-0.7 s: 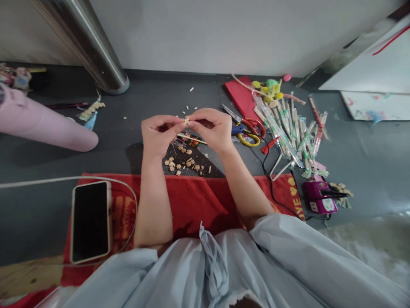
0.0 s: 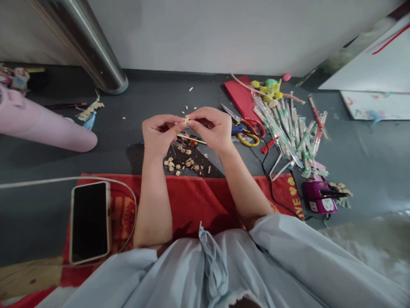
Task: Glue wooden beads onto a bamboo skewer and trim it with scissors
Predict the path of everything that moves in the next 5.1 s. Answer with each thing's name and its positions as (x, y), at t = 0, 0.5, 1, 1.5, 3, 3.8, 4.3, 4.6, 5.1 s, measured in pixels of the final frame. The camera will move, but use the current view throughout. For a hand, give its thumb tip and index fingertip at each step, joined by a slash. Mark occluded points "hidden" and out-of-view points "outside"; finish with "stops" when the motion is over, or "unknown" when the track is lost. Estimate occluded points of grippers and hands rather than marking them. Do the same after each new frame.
right hand: (186, 123)/(184, 122) (185, 123)/(183, 121) (185, 124)/(187, 123) (186, 123)/(185, 120) (188, 124)/(190, 125) (195, 121)/(191, 125) (196, 123)/(192, 126) (196, 123)/(192, 128) (197, 122)/(197, 128)

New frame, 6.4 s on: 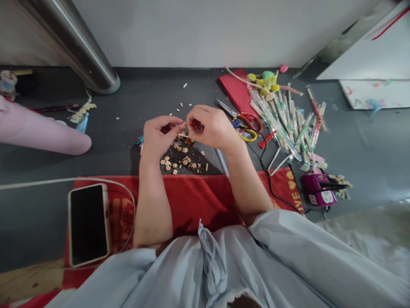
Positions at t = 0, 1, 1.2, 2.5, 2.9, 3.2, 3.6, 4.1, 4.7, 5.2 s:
small glued wooden bead cluster: (184, 124) (180, 118) (179, 118) (182, 119) (185, 117) (186, 116) (187, 116) (190, 114) (185, 123) (185, 123)
left hand: (188, 126)/(183, 125) (181, 119)/(181, 118) (180, 120)/(179, 118) (180, 120)/(179, 123) (179, 117)/(181, 123) (179, 116)/(182, 124) (182, 120)/(185, 123) (185, 122)/(184, 117) (187, 126)/(184, 121) (188, 128)/(182, 122)
right hand: (193, 126)/(190, 129) (196, 117)/(195, 115) (190, 122)/(197, 116) (184, 120)/(178, 117) (185, 119)/(180, 115) (186, 116)/(180, 115) (187, 116)/(183, 116) (188, 116)/(185, 115) (184, 123)/(184, 120) (185, 124)/(183, 118)

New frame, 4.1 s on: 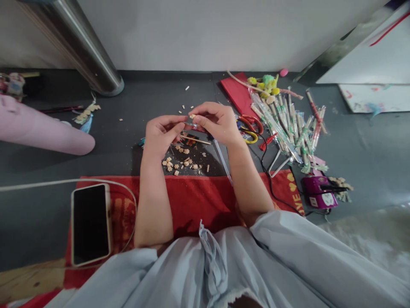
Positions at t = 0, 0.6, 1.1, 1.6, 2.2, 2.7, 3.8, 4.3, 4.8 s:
small glued wooden bead cluster: (192, 116) (188, 125) (187, 124) (187, 123) (186, 125) (181, 128) (174, 118) (174, 118) (171, 116)
blue hot glue gun: (212, 124) (212, 124) (212, 124) (212, 124) (212, 124) (212, 124) (215, 127) (215, 124) (220, 102)
left hand: (187, 124)/(186, 119) (190, 127)/(187, 123) (191, 130)/(185, 124) (188, 125)/(183, 124) (187, 128)/(181, 121) (184, 133)/(184, 132) (175, 121)/(174, 121) (175, 120)/(174, 122) (173, 117)/(171, 120)
right hand: (191, 118)/(188, 117) (187, 125)/(186, 122) (188, 125)/(186, 120) (189, 125)/(185, 123) (189, 128)/(183, 124) (187, 130)/(183, 128) (227, 127)/(221, 117) (225, 129)/(218, 119) (219, 123)/(215, 111)

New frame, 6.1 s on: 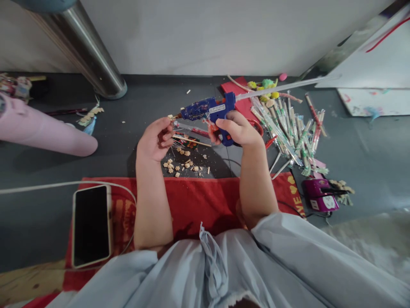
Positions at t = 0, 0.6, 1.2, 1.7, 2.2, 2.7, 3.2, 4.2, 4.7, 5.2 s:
small glued wooden bead cluster: (170, 117) (171, 118) (171, 117) (172, 118) (172, 117) (172, 118) (170, 116) (158, 113) (160, 114) (168, 117)
blue hot glue gun: (211, 111) (212, 110) (214, 110) (217, 109) (215, 109) (222, 107) (219, 124) (217, 130) stops
tiny wooden piece: (185, 109) (185, 109) (185, 109) (185, 109) (185, 109) (185, 109) (185, 109) (180, 115) (174, 112) (166, 117)
left hand: (173, 117)/(170, 124) (174, 117)/(170, 124) (175, 117)/(171, 125) (175, 116)/(172, 124) (176, 117)/(172, 123) (175, 116)/(173, 122) (171, 115)/(169, 121) (160, 110)/(157, 117) (164, 111)/(161, 118) (171, 118)/(164, 125)
right hand: (211, 121)/(215, 134) (212, 121)/(216, 133) (213, 120)/(217, 132) (216, 120)/(221, 133) (214, 121)/(218, 132) (219, 118)/(221, 130) (230, 130)/(221, 119) (185, 114)/(185, 114) (180, 113)/(178, 113) (171, 116)/(171, 118)

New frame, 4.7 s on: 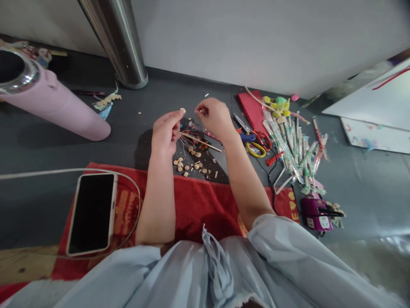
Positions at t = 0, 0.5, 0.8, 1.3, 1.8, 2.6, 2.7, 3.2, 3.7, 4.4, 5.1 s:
small glued wooden bead cluster: (183, 110) (191, 114) (192, 115) (192, 116) (192, 116) (192, 116) (192, 116) (192, 116) (194, 116) (197, 124) (197, 122)
left hand: (187, 108)/(182, 115) (194, 116)/(186, 122) (195, 116)/(187, 123) (195, 117)/(186, 123) (196, 117)/(186, 124) (193, 117)/(188, 122) (193, 118)/(188, 121) (192, 119)/(189, 122) (197, 117)/(189, 122) (200, 123)/(194, 127) (200, 122)/(192, 128)
right hand: (198, 113)/(196, 113) (195, 114)/(192, 117) (196, 116)/(193, 118) (196, 116)/(194, 119) (195, 116)/(193, 120) (197, 117)/(197, 118) (197, 118)/(197, 119) (199, 117)/(197, 121) (199, 118)/(198, 117) (196, 128)/(191, 120) (198, 126)/(194, 120)

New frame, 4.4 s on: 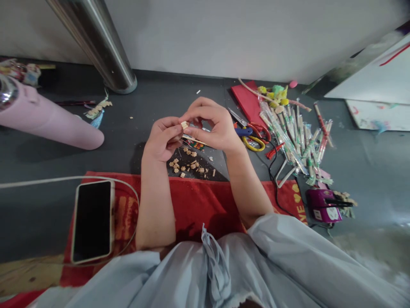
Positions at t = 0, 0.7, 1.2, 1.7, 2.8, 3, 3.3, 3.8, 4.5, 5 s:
small glued wooden bead cluster: (184, 125) (184, 123) (185, 124) (187, 125) (194, 118) (195, 118) (197, 116) (197, 116) (196, 116) (192, 118)
left hand: (187, 124)/(183, 128) (188, 123)/(181, 129) (188, 126)/(183, 129) (190, 122)/(183, 128) (163, 111)/(166, 110) (164, 109)/(166, 108) (172, 104)/(171, 108) (177, 105)/(175, 108) (185, 112)/(181, 115) (194, 118)/(189, 123)
right hand: (182, 130)/(178, 121) (184, 127)/(180, 121) (184, 128)/(178, 121) (186, 129)/(181, 122) (194, 124)/(192, 117) (195, 123)/(193, 115) (196, 122)/(194, 115) (197, 120)/(195, 115) (196, 120)/(194, 115) (194, 121)/(191, 119)

